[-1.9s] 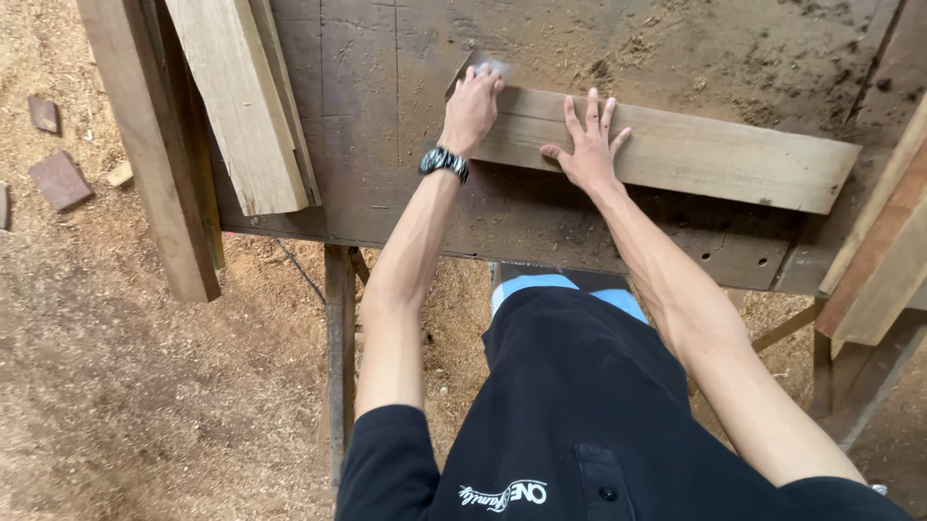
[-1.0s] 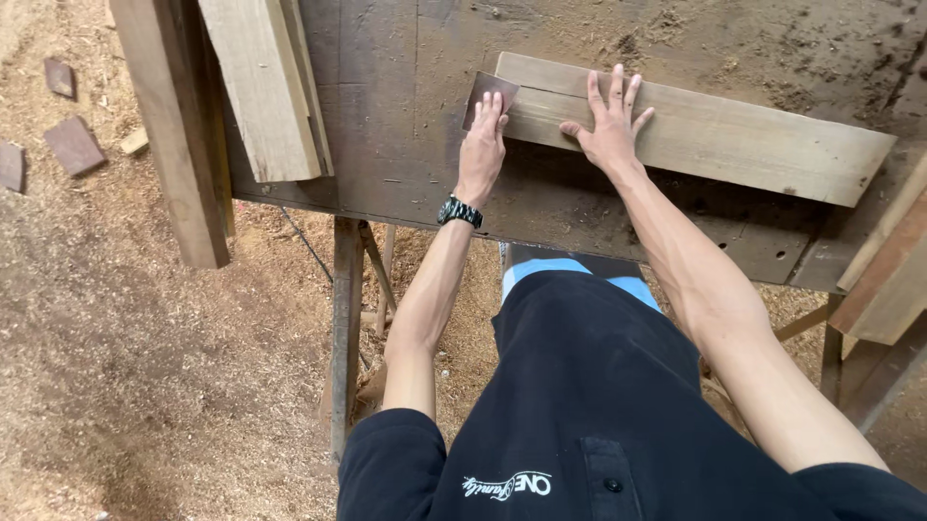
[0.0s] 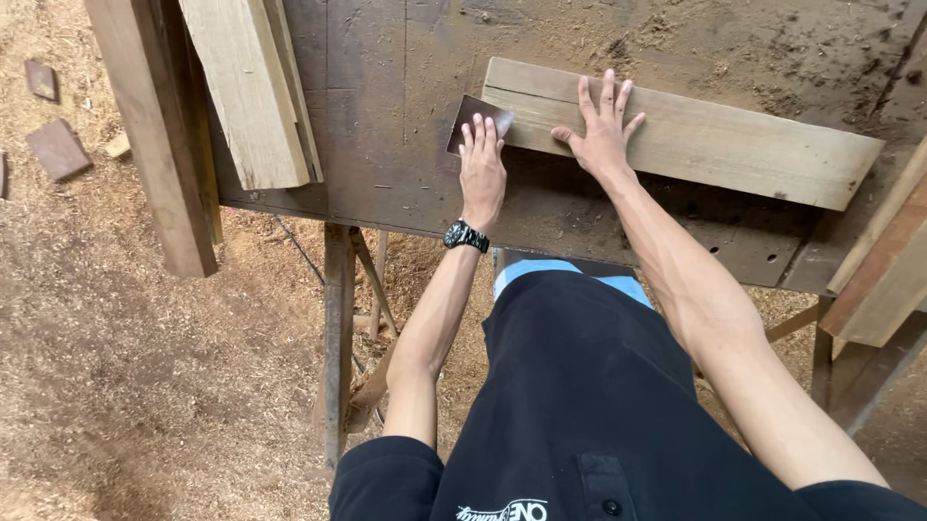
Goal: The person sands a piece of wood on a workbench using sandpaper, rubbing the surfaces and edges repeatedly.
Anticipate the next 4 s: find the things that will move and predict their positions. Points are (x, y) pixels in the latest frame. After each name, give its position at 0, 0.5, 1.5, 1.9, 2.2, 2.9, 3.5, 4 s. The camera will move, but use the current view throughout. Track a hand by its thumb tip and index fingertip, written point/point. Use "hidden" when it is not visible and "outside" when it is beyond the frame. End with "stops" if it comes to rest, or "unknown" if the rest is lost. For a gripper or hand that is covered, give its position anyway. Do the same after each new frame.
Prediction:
left hand: (498, 141)/(486, 118) (489, 135)/(475, 114) (495, 146)/(481, 124) (489, 140)/(474, 120) (481, 131)/(470, 116) (488, 130)/(476, 113) (494, 143)/(481, 121) (487, 146)/(473, 125)

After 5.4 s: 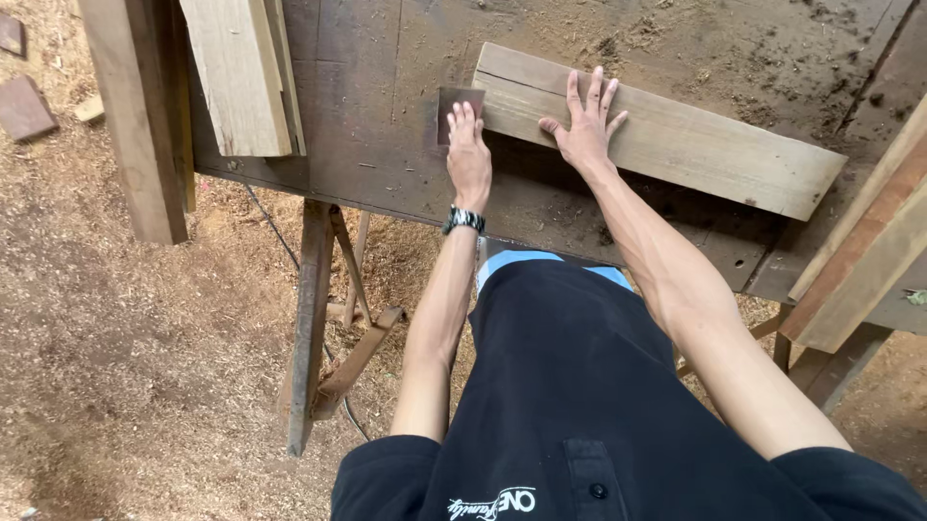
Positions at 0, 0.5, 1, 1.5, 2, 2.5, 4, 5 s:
dark brown sandpaper square: (461, 116) (462, 117) (447, 141) (477, 119) (482, 102) (485, 96) (468, 113) (488, 134)
left hand: (478, 124)/(467, 105) (482, 128)/(470, 108) (468, 147)/(453, 126) (496, 134)/(487, 110) (495, 120)/(492, 92) (499, 120)/(495, 94) (482, 135)/(473, 111) (499, 156)/(500, 149)
right hand: (539, 125)/(573, 75) (541, 128)/(575, 78) (573, 143)/(606, 106) (593, 169)/(630, 133) (591, 166)/(628, 128) (592, 165)/(630, 128) (590, 162)/(627, 125) (598, 162)/(626, 131)

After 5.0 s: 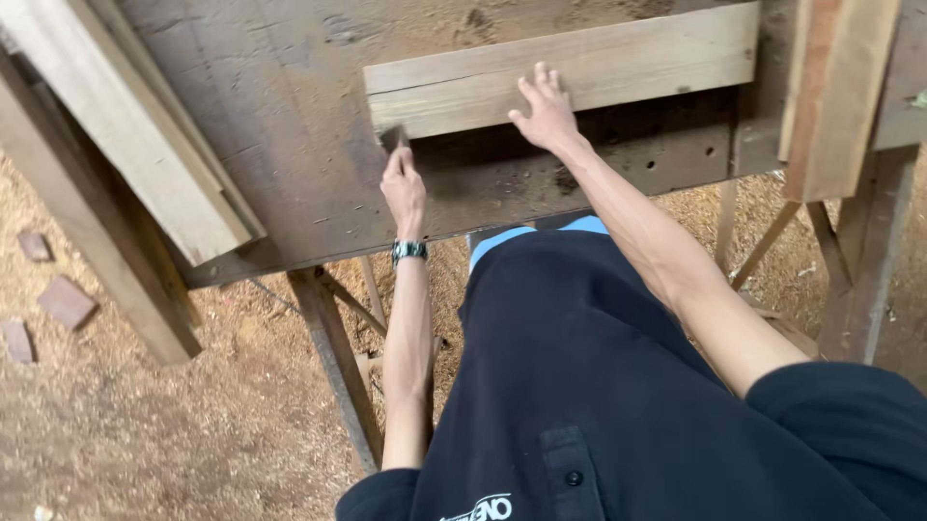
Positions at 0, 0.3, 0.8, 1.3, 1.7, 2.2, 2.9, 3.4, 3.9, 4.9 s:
dark brown sandpaper square: (392, 140) (532, 120) (637, 138) (655, 170) (695, 175) (692, 175) (708, 81) (697, 71) (738, 60) (642, 117)
left hand: (411, 154)/(413, 147) (507, 126)/(519, 120) (623, 141)/(623, 114) (630, 169)/(637, 159) (662, 177)/(700, 157) (663, 168)/(685, 167) (615, 132)/(619, 102) (538, 139)/(520, 100) (543, 133)/(525, 99) (540, 130)/(519, 101)
right hand: (510, 115)/(524, 74) (588, 103)/(578, 86) (650, 140)/(654, 121) (673, 167)/(665, 151) (714, 170)/(706, 155) (721, 175)/(711, 169) (702, 99)/(685, 81) (671, 95)/(681, 65) (706, 71)/(723, 50) (624, 137)/(628, 108)

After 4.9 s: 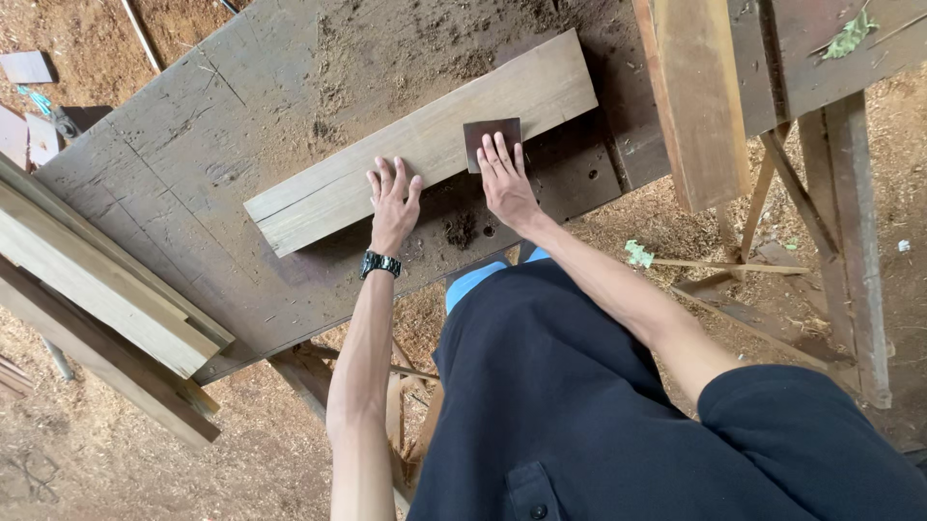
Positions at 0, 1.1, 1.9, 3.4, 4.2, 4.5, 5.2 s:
dark brown sandpaper square: (492, 145) (576, 86) (484, 122) (600, 81) (566, 64) (544, 81) (575, 19)
right hand: (481, 171)/(477, 141) (562, 114)/(563, 88) (477, 151)/(479, 144) (568, 103)/(569, 97) (548, 87)/(547, 73) (525, 115)/(527, 98) (557, 51)/(560, 29)

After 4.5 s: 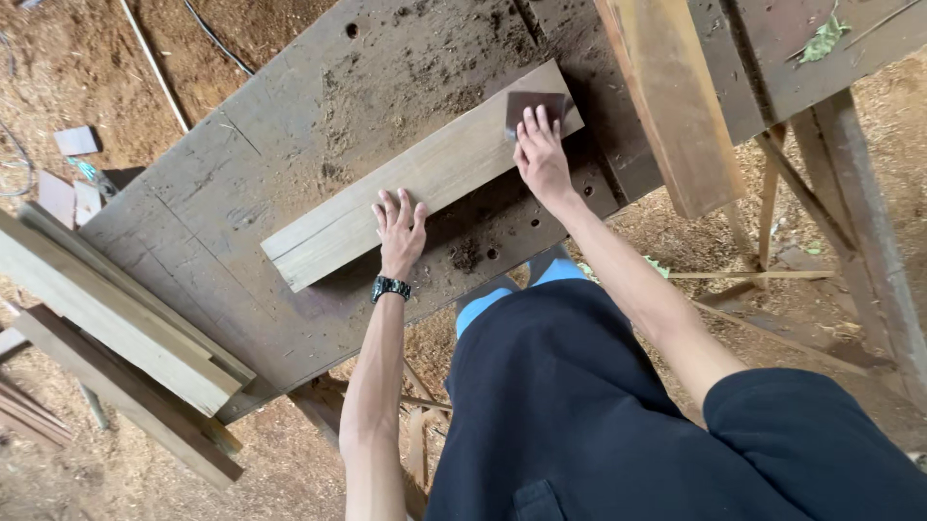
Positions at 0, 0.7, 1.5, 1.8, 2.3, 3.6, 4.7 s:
dark brown sandpaper square: (536, 114) (560, 58) (574, 111) (566, 91) (569, 81) (574, 105) (553, 84)
right hand: (520, 146)/(522, 130) (546, 87)/(547, 68) (569, 138)/(565, 120) (558, 122)/(556, 103) (563, 113)/(562, 94) (578, 127)/(575, 112) (541, 108)/(539, 102)

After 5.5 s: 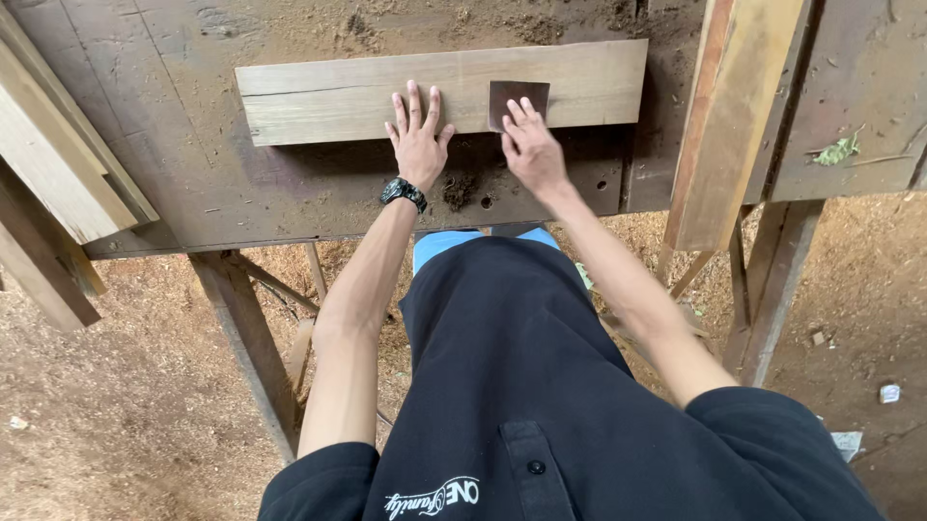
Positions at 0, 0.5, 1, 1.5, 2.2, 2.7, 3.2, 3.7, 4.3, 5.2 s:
dark brown sandpaper square: (519, 106) (525, 107) (506, 91) (515, 96) (582, 86) (572, 75) (520, 77) (468, 65) (511, 74) (439, 87)
left hand: (452, 128)/(436, 89) (454, 130)/(437, 91) (453, 136)/(436, 95) (455, 136)/(437, 95) (454, 138)/(441, 95) (447, 136)/(436, 93) (453, 137)/(440, 92) (445, 137)/(412, 96) (407, 147)/(391, 94) (450, 108)/(443, 94)
right hand: (504, 135)/(505, 121) (500, 111)/(531, 76) (500, 91)/(526, 64) (497, 93)/(517, 65) (565, 85)/(587, 56) (560, 86)/(576, 54) (520, 99)/(522, 65) (465, 90)/(466, 57) (498, 95)/(502, 66) (539, 102)/(547, 73)

